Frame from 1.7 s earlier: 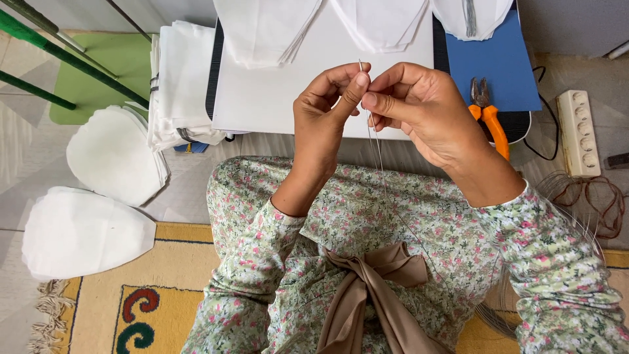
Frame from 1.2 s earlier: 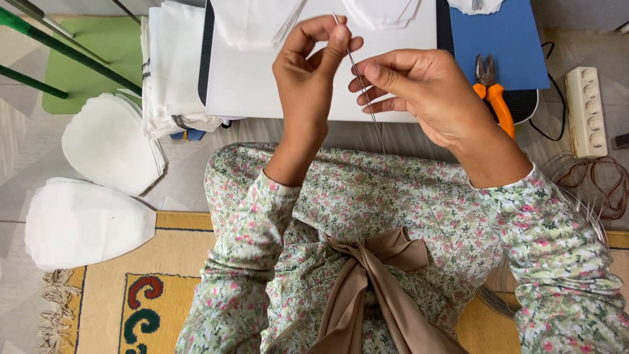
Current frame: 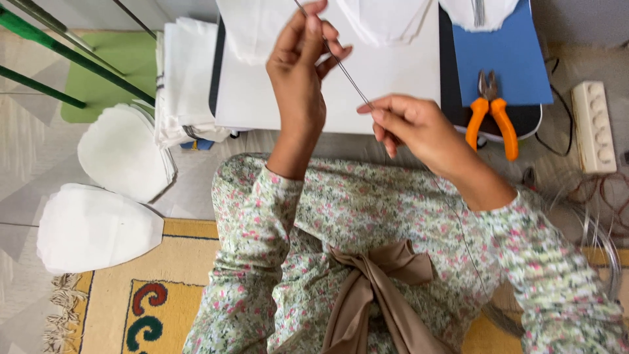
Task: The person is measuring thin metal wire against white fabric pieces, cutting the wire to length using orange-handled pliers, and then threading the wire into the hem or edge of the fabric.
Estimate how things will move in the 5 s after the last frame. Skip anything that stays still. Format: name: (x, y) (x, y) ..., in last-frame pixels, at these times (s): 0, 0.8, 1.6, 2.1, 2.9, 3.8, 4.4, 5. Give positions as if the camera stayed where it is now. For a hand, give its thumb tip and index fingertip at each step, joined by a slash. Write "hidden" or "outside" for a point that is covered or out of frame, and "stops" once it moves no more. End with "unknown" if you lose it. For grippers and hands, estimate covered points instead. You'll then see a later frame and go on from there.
orange-handled pliers: (490, 108) (490, 108) (490, 108) (490, 108) (493, 102) (618, 186) (416, 237) (423, 259)
short thin wire length: (344, 71) (337, 71) (359, 55) (341, 74) (326, 117) (391, 39) (347, 60) (380, 59)
left hand: (316, 23)/(324, 7) (306, 36)/(315, 27) (393, 87)/(405, 92) (377, 97)/(378, 100) (378, 147)/(379, 149) (414, 73)/(426, 80) (382, 79)/(384, 85) (415, 74)/(414, 78)
right hand: (375, 116)/(358, 114) (388, 120)/(371, 117) (434, 110)/(405, 118) (431, 151)/(422, 128) (468, 117)/(501, 120) (621, 208)/(574, 194) (417, 256)/(418, 250) (481, 328)/(477, 322)

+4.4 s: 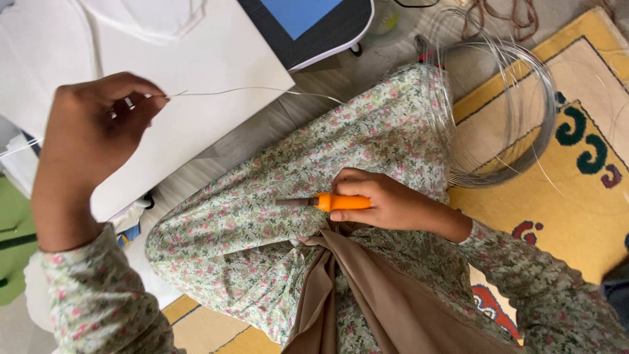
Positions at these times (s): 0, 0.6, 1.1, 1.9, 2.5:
orange-handled pliers: (326, 203) (352, 211) stops
short thin wire length: (93, 116) (115, 94) (110, 78) (184, 104) (185, 122)
left hand: (156, 100)/(162, 105) (173, 76)/(174, 82) (166, 65)/(169, 67) (238, 93)/(244, 97) (230, 120)/(243, 123)
right hand: (335, 221)/(336, 211) (451, 218)/(445, 214) (518, 146)/(516, 148) (488, 143)/(460, 157) (436, 162)/(445, 141)

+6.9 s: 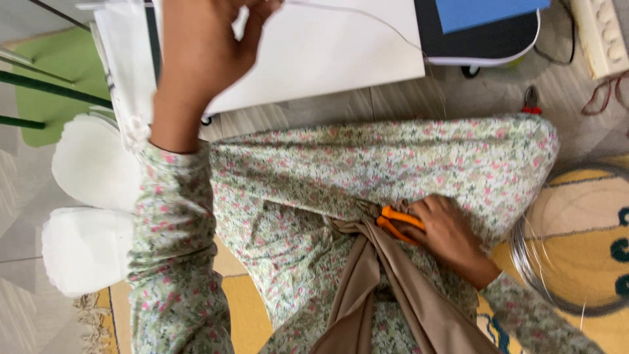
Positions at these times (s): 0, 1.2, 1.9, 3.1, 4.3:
orange-handled pliers: (389, 217) (434, 111) (379, 98) (364, 75) (368, 80)
short thin wire length: hidden (240, 35) (254, 85) (264, 97) (270, 110)
right hand: (407, 227)/(413, 212) (416, 135)/(412, 139) (376, 122)/(373, 99) (360, 104)/(357, 94) (367, 107)/(373, 88)

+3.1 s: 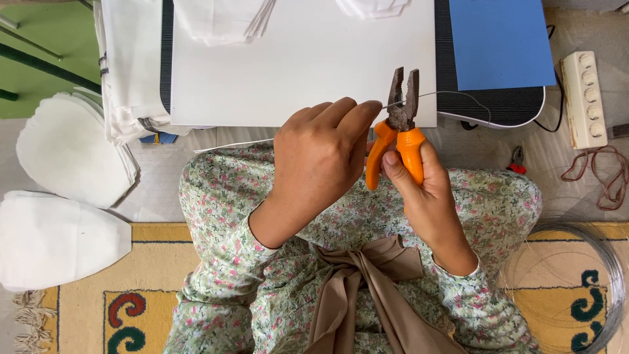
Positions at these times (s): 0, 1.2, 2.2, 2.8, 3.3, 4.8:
orange-handled pliers: (399, 133) (399, 135) (380, 105) (376, 121) (414, 164) (493, 66)
short thin wire length: (290, 135) (294, 149) (291, 114) (288, 114) (299, 110) (298, 119)
left hand: (359, 122)/(374, 113) (370, 128)/(372, 120) (346, 96)/(359, 93) (341, 99)/(353, 97) (349, 91)/(356, 92) (366, 105)/(371, 102)
right hand: (384, 155)/(380, 142) (389, 158)/(395, 138) (357, 125)/(363, 124) (361, 135)/(361, 141) (408, 178)/(397, 182) (405, 97)/(401, 94)

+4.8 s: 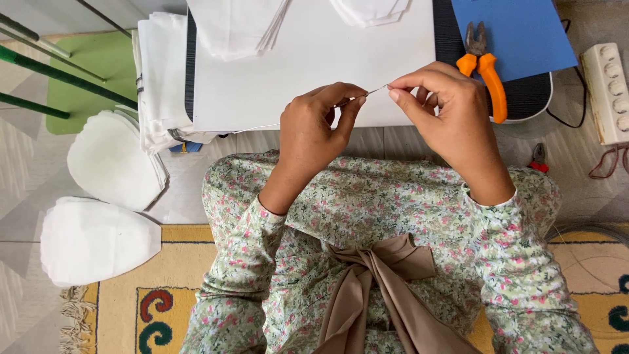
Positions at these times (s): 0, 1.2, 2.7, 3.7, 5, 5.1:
short thin wire length: (300, 116) (421, 89) hidden (451, 76) (370, 72) (370, 70)
short thin wire length: (300, 116) (420, 89) outside (373, 3) stops
left hand: (359, 100)/(364, 98) (420, 88)/(422, 83) outside (459, 92)/(466, 69) (375, 73)/(383, 64) (373, 71)/(381, 63)
right hand: (395, 91)/(391, 89) (457, 56)/(456, 56) (484, 39)/(480, 32) (441, 33)/(441, 37) (409, 123)/(399, 107) (405, 123)/(397, 103)

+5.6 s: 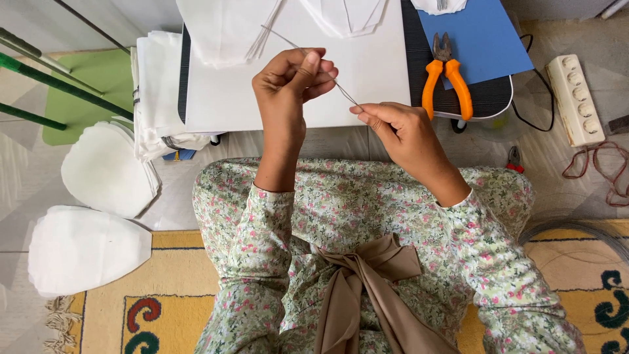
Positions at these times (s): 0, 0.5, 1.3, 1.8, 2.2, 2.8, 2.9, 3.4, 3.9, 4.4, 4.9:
orange-handled pliers: (444, 70) (444, 70) (444, 70) (444, 70) (444, 70) (443, 68) (453, 63) (463, 202) (427, 194) (418, 189) (417, 188)
short thin wire length: (316, 65) (345, 51) (421, 57) (345, 61) (336, 71) (320, 95) (316, 103) (309, 114) (320, 147) (321, 155) (321, 157)
left hand: (318, 57)/(323, 59) (332, 44)/(335, 39) (339, 54)/(345, 41) (390, 70)/(396, 72) (370, 78)/(387, 79) (365, 110)/(367, 112) (359, 113)/(363, 117) (362, 121)/(359, 123) (378, 149)/(373, 154) (379, 155)/(373, 162) (380, 158)/(373, 166)
right hand: (366, 118)/(354, 107) (407, 87)/(394, 83) (435, 73)/(425, 73) (433, 83)/(424, 93) (434, 95)/(426, 97) (430, 83)/(456, 74) (449, 75)/(463, 73) (445, 214)/(442, 197) (414, 206)/(410, 196) (407, 200)/(407, 200) (404, 199)/(407, 197)

